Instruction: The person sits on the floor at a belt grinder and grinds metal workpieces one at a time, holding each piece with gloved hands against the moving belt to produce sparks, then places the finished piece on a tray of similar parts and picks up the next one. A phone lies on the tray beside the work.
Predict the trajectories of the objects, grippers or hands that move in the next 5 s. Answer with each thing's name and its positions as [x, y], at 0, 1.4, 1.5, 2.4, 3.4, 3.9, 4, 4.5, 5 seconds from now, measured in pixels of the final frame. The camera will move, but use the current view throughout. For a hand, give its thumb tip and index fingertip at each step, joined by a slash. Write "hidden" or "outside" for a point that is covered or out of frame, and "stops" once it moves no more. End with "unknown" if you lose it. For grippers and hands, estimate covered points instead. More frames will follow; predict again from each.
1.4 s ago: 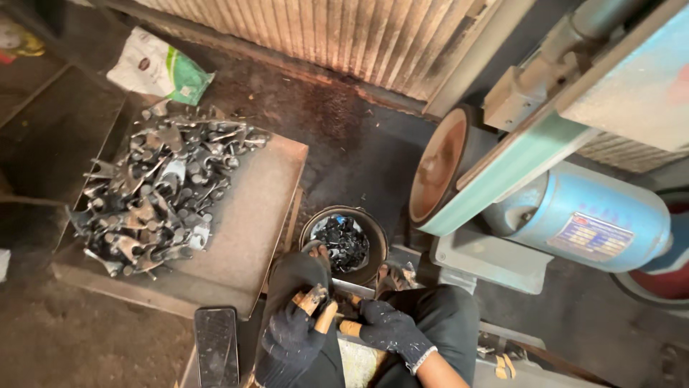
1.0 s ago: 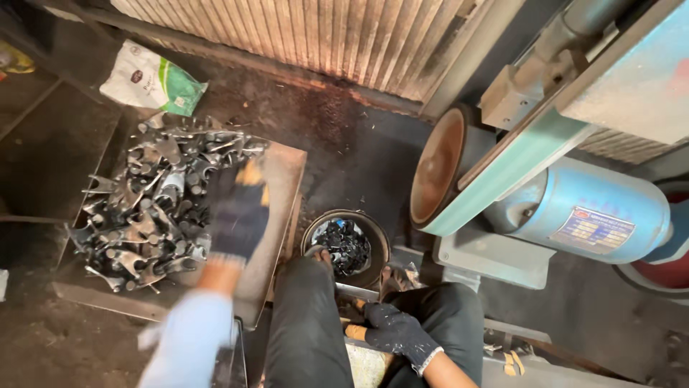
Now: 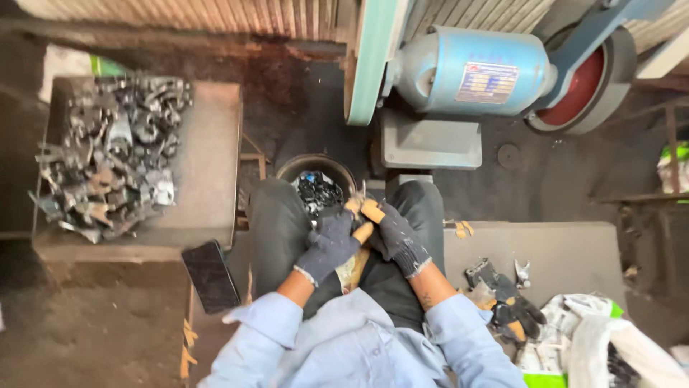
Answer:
forked metal workpiece: [358, 200] [362, 153] [361, 149] [368, 185] hidden hidden hidden hidden hidden
left hand: [367, 231]/[354, 206] [367, 165]/[371, 154] [367, 157]/[370, 151] [371, 210]/[374, 180] [343, 193]/[329, 161] [193, 95]/[185, 90] [187, 79]/[177, 81] [229, 152]/[234, 150] [175, 58]/[150, 51]
right hand: [362, 206]/[352, 208] [352, 163]/[350, 153] [352, 153]/[353, 165] [378, 203]/[370, 185] [355, 197]/[356, 181] [320, 232]/[328, 209] [321, 232]/[328, 210] [327, 237]/[332, 212] [328, 234]/[337, 216]

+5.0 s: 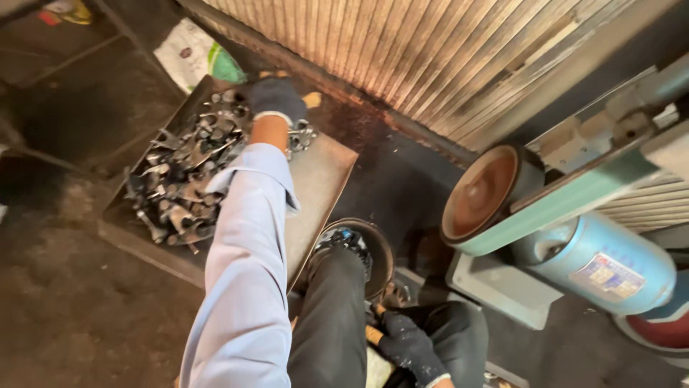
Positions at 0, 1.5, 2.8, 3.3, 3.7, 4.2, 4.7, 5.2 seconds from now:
handful of forked metal workpieces: [264, 84] [291, 216] [295, 213] hidden hidden hidden hidden hidden
forked metal workpiece: hidden hidden hidden [277, 198] [412, 317] [422, 330] [418, 329] [441, 332]
left hand: [309, 101]/[289, 84] [293, 243]/[294, 228] [317, 215]/[319, 207] [282, 211]/[275, 195] [414, 345]/[408, 305] [413, 377]/[417, 331] [402, 349]/[405, 313] [437, 367]/[452, 332]
right hand: [368, 332]/[381, 313] [375, 300]/[378, 299] [367, 306]/[374, 308] [364, 299]/[368, 288] [418, 323]/[406, 311] [410, 358]/[429, 324] [409, 346]/[446, 321] [425, 361]/[447, 321]

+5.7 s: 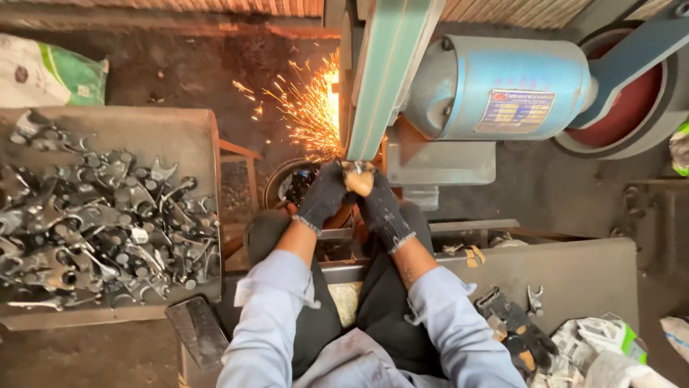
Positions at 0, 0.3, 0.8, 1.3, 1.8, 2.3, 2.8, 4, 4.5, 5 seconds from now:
forked metal workpiece: [358, 168] [366, 204] [369, 227] [356, 165] [352, 222] hidden hidden hidden hidden hidden
forked metal workpiece: hidden hidden hidden hidden hidden [333, 213] [366, 247] [363, 222] [359, 169] [357, 195]
left hand: [364, 180]/[371, 170] [363, 223]/[362, 188] [375, 253]/[371, 212] [359, 172]/[368, 167] [215, 160]/[204, 146] [341, 223]/[321, 195] [380, 277]/[371, 236] [378, 247]/[350, 200] [359, 159]/[367, 165] [340, 220]/[334, 169]
right hand: [350, 181]/[347, 175] [359, 232]/[374, 193] [378, 252]/[372, 235] [350, 191]/[341, 180] [351, 240]/[346, 222] [341, 243]/[335, 214] [357, 264]/[348, 260] [364, 229]/[347, 226] [351, 197]/[351, 181] [365, 213]/[364, 181]

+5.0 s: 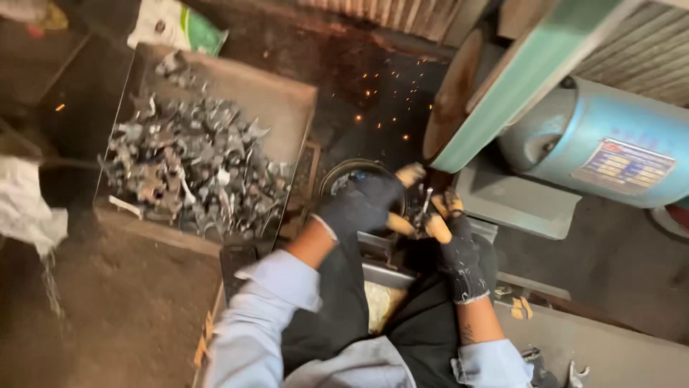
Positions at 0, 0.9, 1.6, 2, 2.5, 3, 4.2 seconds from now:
forked metal workpiece: hidden [418, 241] [429, 183] [432, 224] [424, 245] [440, 204] hidden
left hand: [399, 227]/[407, 178] [411, 270]/[408, 225] [430, 183]/[438, 185] [424, 242]/[432, 204] [426, 276]/[429, 232] [442, 220]/[443, 214] [297, 174]/[293, 160]
right hand: [426, 227]/[436, 196] [407, 256]/[420, 230] [411, 187]/[409, 187] [420, 241]/[439, 215] [429, 261]/[415, 249] [426, 246]/[421, 233] [367, 253]/[383, 219]

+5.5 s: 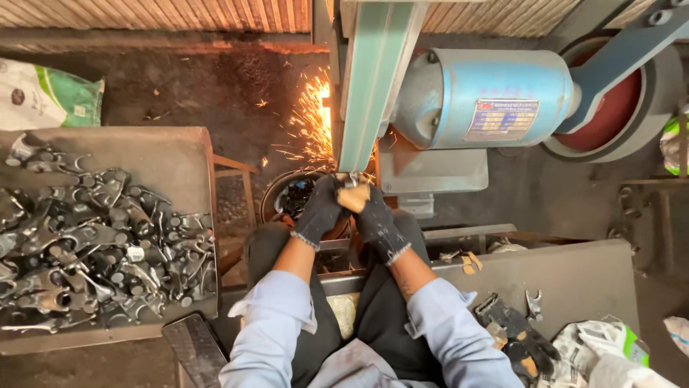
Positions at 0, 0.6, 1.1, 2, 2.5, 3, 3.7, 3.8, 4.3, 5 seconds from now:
forked metal workpiece: [352, 180] [359, 243] [363, 232] [337, 202] hidden hidden hidden hidden hidden hidden
forked metal workpiece: hidden hidden hidden hidden [190, 225] [344, 230] [361, 199] [353, 185] [351, 184] [368, 215]
left hand: [356, 176]/[366, 179] [377, 267]/[357, 220] [373, 266]/[364, 219] [330, 232]/[306, 183] [197, 237]/[191, 226] [342, 241]/[338, 215] [375, 224]/[376, 206] [357, 171]/[368, 190] [351, 188]/[358, 182] [378, 245]/[378, 205]
right hand: [342, 206]/[342, 184] [359, 273]/[352, 248] [382, 252]/[368, 235] [353, 215]/[360, 197] [330, 268]/[340, 239] [348, 250]/[341, 231] [357, 229]/[358, 192] [348, 209]/[344, 182] [347, 194]/[346, 182] [356, 251]/[366, 196]

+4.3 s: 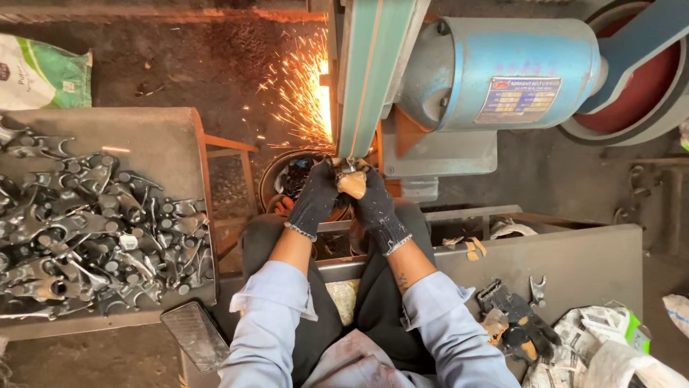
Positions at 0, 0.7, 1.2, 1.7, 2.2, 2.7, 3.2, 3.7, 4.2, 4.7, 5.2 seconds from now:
forked metal workpiece: [351, 166] [368, 203] [356, 173] [364, 225] [369, 199] [353, 160] [363, 197] [353, 161] [359, 201] [340, 156] [369, 158]
left hand: [351, 170]/[359, 164] [377, 234]/[378, 192] [361, 178]/[372, 169] [377, 247]/[344, 199] [370, 238]/[371, 213] [356, 185]/[362, 165] [371, 228]/[373, 185] [352, 161]/[366, 162] [372, 232]/[377, 195] [335, 159]/[337, 158] [377, 176]/[373, 161]
right hand: [346, 177]/[346, 164] [355, 239]/[366, 182] [343, 184]/[344, 167] [373, 231]/[353, 225] [371, 231]/[368, 203] [344, 173]/[345, 170] [363, 212]/[363, 164] [346, 183]/[340, 165] [352, 227]/[352, 211] [344, 161]/[344, 159] [381, 161]/[376, 162]

